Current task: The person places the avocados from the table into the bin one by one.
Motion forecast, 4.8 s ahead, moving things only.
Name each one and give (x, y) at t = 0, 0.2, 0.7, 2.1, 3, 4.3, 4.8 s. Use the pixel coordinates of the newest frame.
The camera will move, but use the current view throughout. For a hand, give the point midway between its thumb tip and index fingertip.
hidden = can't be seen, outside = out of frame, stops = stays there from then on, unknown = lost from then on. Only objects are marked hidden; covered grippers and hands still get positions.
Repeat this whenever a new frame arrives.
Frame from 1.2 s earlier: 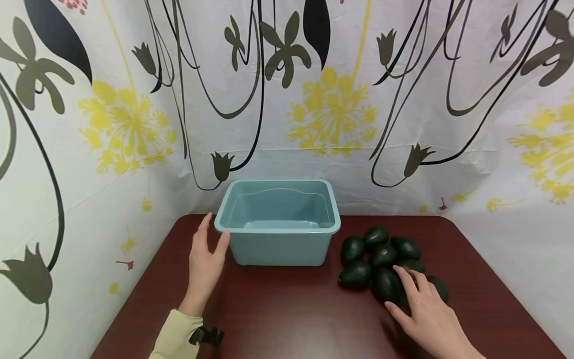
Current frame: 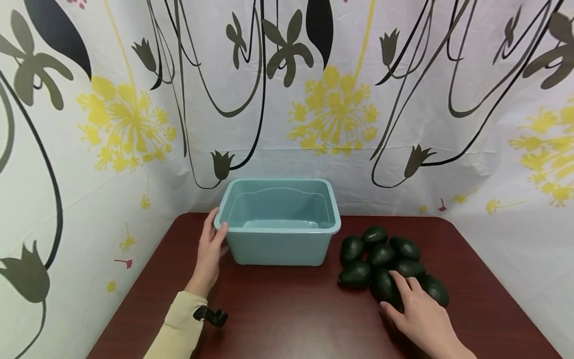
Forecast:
dark green avocado: (387, 287) (385, 287) (381, 289) (385, 291) (386, 287) (385, 262) (384, 257)
right hand: (390, 289) (388, 286) (383, 286) (386, 289) (386, 283) (384, 259) (382, 254)

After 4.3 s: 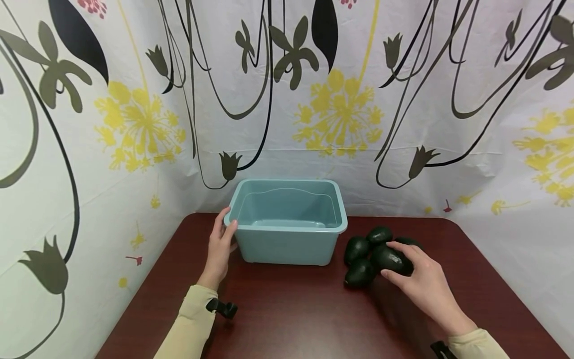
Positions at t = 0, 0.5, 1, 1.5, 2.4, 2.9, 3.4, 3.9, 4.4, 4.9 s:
dark green avocado: (389, 259) (388, 255) (384, 246) (377, 239) (363, 224) (355, 222) (340, 214) (336, 203) (329, 190) (320, 181)
right hand: (388, 257) (386, 252) (384, 245) (379, 237) (366, 222) (357, 221) (342, 213) (336, 203) (329, 189) (320, 179)

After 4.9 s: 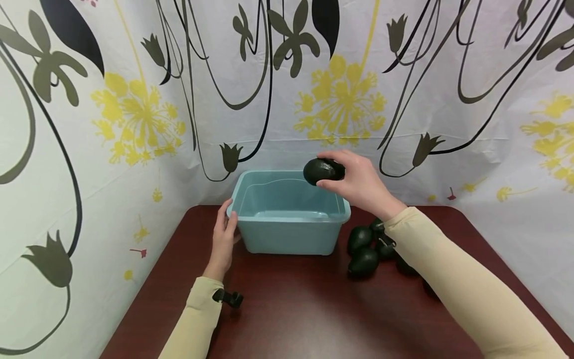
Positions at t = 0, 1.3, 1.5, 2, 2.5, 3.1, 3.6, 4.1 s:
dark green avocado: (322, 173) (297, 186) (297, 189) (297, 199) (265, 214) stops
right hand: (322, 170) (297, 187) (296, 189) (298, 195) (304, 189) (322, 184) (335, 194) (349, 209)

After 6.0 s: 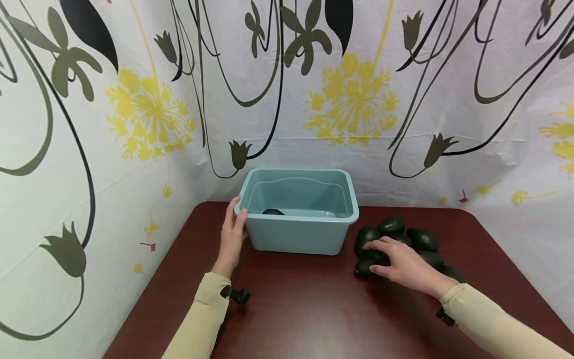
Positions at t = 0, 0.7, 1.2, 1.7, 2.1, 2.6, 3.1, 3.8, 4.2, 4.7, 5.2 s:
dark green avocado: (370, 263) (368, 263) (367, 263) (367, 263) (369, 264) (371, 262) (374, 262) (377, 260) (377, 258) (377, 253) (376, 247)
right hand: (371, 258) (373, 263) (370, 264) (370, 265) (372, 264) (374, 261) (375, 262) (378, 260) (379, 256) (378, 253) (378, 247)

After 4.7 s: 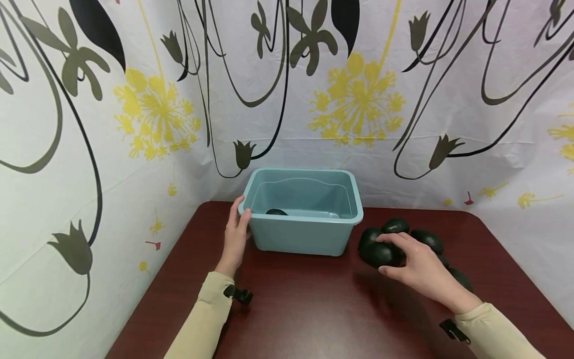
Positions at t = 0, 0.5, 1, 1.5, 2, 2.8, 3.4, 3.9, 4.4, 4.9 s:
dark green avocado: (381, 254) (380, 248) (379, 239) (376, 231) (371, 224) (363, 211) (353, 201) (343, 194) (338, 185) (334, 178)
right hand: (383, 254) (382, 248) (382, 240) (379, 232) (374, 224) (366, 211) (356, 201) (347, 193) (341, 185) (337, 177)

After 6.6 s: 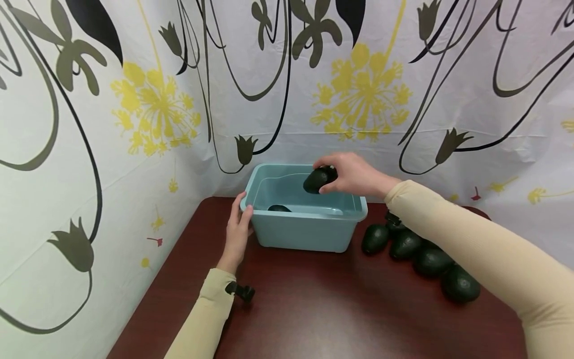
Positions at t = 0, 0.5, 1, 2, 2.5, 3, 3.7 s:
dark green avocado: (319, 179) (314, 195) (313, 200) (319, 210) stops
right hand: (321, 181) (317, 197) (315, 202) (316, 203) (322, 204) (330, 205) (357, 208)

